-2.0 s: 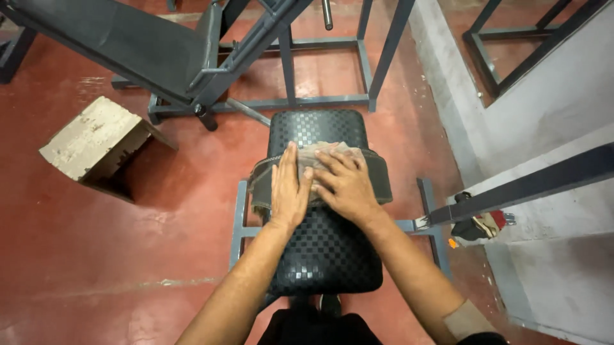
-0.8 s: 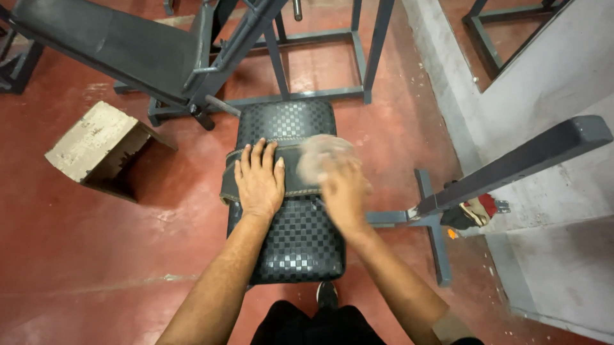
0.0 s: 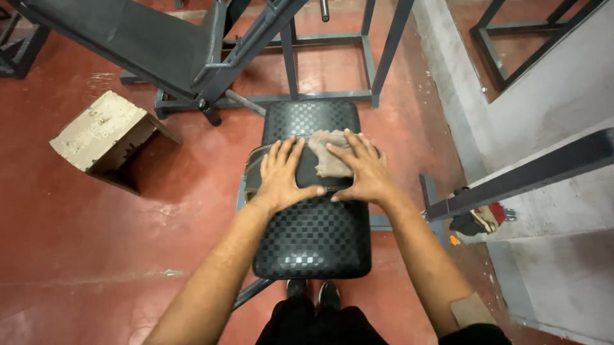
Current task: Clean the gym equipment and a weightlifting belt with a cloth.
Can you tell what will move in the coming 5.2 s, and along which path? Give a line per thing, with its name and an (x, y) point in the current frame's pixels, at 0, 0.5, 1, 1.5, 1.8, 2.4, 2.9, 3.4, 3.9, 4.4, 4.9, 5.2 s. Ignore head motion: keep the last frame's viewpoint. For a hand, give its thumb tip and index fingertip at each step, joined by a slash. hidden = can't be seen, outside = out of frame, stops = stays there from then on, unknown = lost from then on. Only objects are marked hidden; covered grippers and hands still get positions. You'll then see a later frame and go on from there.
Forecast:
beige cleaning cloth: (332, 153) (331, 167) (341, 154) (334, 145) (333, 146) (331, 146) (353, 143) (330, 129) (327, 123) (323, 131) (338, 117) (309, 130)
dark embossed weightlifting belt: (309, 167) (294, 174) (296, 159) (305, 147) (302, 151) (299, 148) (305, 140) (297, 138) (305, 137) (288, 139) (295, 133) (304, 133)
black weightlifting belt with tan lining: hidden hidden hidden (313, 175) (313, 175) (313, 175) (313, 175) (313, 175) (313, 175) (305, 179) (300, 174) (303, 179)
left hand: (317, 189)/(300, 140) (301, 211)/(303, 150) (301, 199)/(310, 133) (300, 182)/(309, 132) (282, 178)/(296, 135) (252, 158)/(259, 139) (265, 152)/(279, 129) (254, 162)/(261, 133) (309, 150)/(301, 119) (322, 188)/(318, 154) (321, 184)/(311, 151) (323, 187)/(312, 155)
right hand: (337, 202)/(329, 148) (340, 208)/(329, 155) (346, 203)/(334, 144) (341, 182)/(334, 139) (343, 180)/(333, 142) (338, 179)/(332, 142) (357, 179)/(351, 136) (335, 167)/(326, 127) (334, 137)/(334, 124) (325, 149)/(327, 128) (336, 136)/(344, 120) (298, 144)/(298, 127)

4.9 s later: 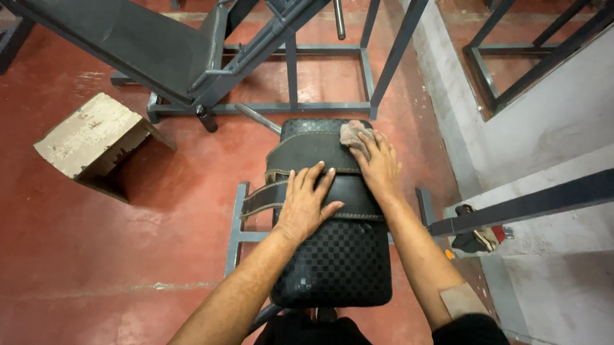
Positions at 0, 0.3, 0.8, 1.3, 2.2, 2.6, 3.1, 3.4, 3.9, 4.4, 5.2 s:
beige cleaning cloth: (355, 135) (327, 148) (338, 145) (325, 144) (319, 157) (326, 156) (315, 153) (310, 148) (285, 165) (295, 149) (358, 159)
dark embossed weightlifting belt: (319, 153) (330, 155) (327, 154) (323, 154) (323, 154) (323, 154) (329, 154) (327, 154) (325, 152) (329, 159) (331, 160)
black weightlifting belt with tan lining: (324, 196) (324, 200) (326, 200) (324, 197) (335, 208) stops
left hand: (340, 204)/(331, 170) (341, 206)/(329, 174) (346, 205)/(328, 166) (346, 204)/(324, 166) (348, 169)/(342, 144) (344, 167)/(328, 139) (334, 166)/(322, 147) (316, 156)/(306, 137) (281, 163)/(293, 166) (291, 147)/(299, 155) (313, 145)/(306, 131)
right hand: (353, 154)/(361, 138) (316, 162)/(315, 144) (336, 161)/(338, 143) (314, 155)/(312, 142) (354, 148)/(349, 124) (359, 152)/(363, 137) (351, 157)/(360, 134) (351, 156)/(358, 136) (351, 156)/(359, 137) (353, 158)/(361, 138) (332, 174)/(329, 151)

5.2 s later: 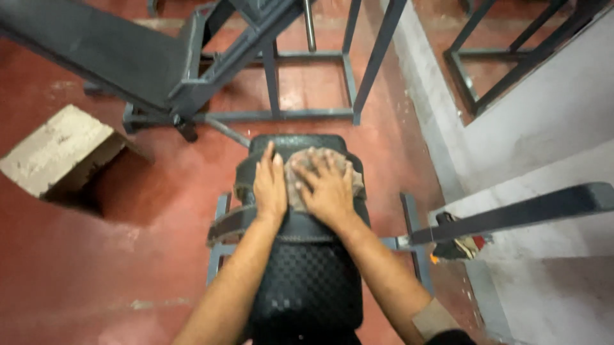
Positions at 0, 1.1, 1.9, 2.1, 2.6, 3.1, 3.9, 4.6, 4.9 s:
beige cleaning cloth: (324, 172) (328, 165) (332, 165) (333, 166) (343, 176) (326, 185) (331, 204) (345, 227) (314, 225)
dark embossed weightlifting belt: (294, 175) (307, 183) (291, 182) (293, 179) (294, 175) (297, 178) (288, 177) stops
left hand: (278, 159)/(272, 144) (308, 172)/(300, 151) (314, 183)/(310, 157) (325, 186)/(310, 154) (335, 194)/(311, 154) (307, 189)/(305, 171) (290, 198)/(270, 170) (288, 195)/(290, 169) (292, 189)/(296, 164)
right hand: (298, 188)/(294, 165) (310, 163)/(321, 143) (325, 167)/(339, 150) (328, 168)/(333, 149) (349, 166)/(343, 163) (318, 192)/(320, 165) (323, 206)/(320, 181) (331, 228)/(330, 205) (271, 234)/(270, 219)

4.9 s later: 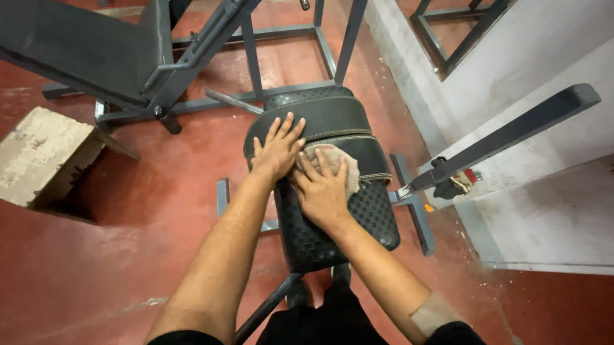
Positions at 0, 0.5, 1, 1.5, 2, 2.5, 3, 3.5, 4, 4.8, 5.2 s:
beige cleaning cloth: (333, 169) (349, 162) (354, 168) (346, 177) (344, 175) (321, 180) (341, 176) (339, 189) (340, 189) (346, 187) (354, 183)
black weightlifting belt with tan lining: (317, 163) (311, 165) (320, 176) (306, 188) (313, 190) (296, 192) (301, 189) (299, 196) (299, 197) (297, 192) (304, 193)
left hand: (303, 145)/(303, 121) (301, 149)/(298, 127) (322, 205)/(312, 163) (307, 226)/(289, 176) (323, 224)/(308, 171) (309, 223)/(284, 169) (327, 216)/(304, 161) (319, 211)/(307, 162) (326, 214)/(306, 163) (296, 229)/(278, 173) (329, 221)/(310, 166)
right hand: (293, 184)/(291, 170) (337, 162)/(336, 142) (353, 166)/(349, 151) (324, 178)/(321, 158) (339, 170)/(338, 151) (296, 183)/(290, 164) (330, 174)/(329, 153) (326, 190)/(323, 168) (323, 193)/(320, 177) (327, 191)/(329, 167) (345, 181)/(348, 163)

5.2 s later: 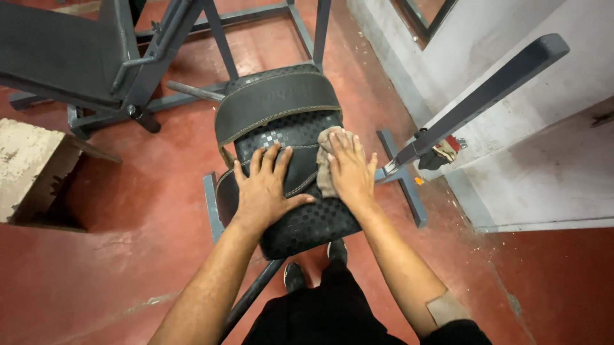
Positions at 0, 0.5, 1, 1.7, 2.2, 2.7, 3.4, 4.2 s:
beige cleaning cloth: (337, 160) (338, 158) (347, 167) (344, 156) (332, 161) (330, 151) (355, 136) (332, 135)
black weightlifting belt with tan lining: (283, 175) (275, 179) (278, 180) (275, 173) (285, 168) (282, 139) (283, 130) (255, 201)
left hand: (313, 201)/(287, 148) (318, 190)/(301, 144) (319, 188)/(300, 145) (315, 174)/(298, 139) (293, 199)/(264, 150) (267, 148)/(267, 130) (250, 150)/(235, 142) (285, 153)/(272, 150)
right hand: (327, 159)/(329, 140) (324, 163)/(324, 141) (327, 175)/(319, 157) (335, 160)/(333, 140) (321, 175)/(325, 139) (334, 147)/(330, 131) (354, 120)/(355, 115) (301, 163)/(291, 137)

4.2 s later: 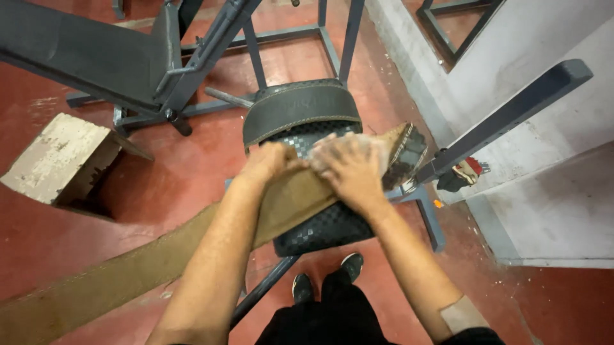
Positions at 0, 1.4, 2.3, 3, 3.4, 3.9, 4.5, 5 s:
beige cleaning cloth: (353, 153) (410, 190) (456, 181) (361, 162) (347, 166) (337, 176) (325, 155) (321, 154)
black weightlifting belt with tan lining: (273, 209) (255, 204) (254, 196) (225, 208) (225, 209) (264, 180) (275, 170) (276, 167)
left hand: (306, 166)/(294, 162) (325, 195)/(310, 160) (341, 209)/(347, 176) (316, 209)/(321, 177) (318, 201)/(319, 179) (338, 212)/(344, 201) (318, 183)/(318, 161) (305, 188)/(305, 170)
right hand: (321, 177)/(315, 152) (414, 168)/(435, 155) (489, 169)/(475, 160) (359, 157)/(360, 145) (321, 172)/(317, 155) (340, 168)/(337, 149) (304, 169)/(306, 142) (307, 165)/(302, 155)

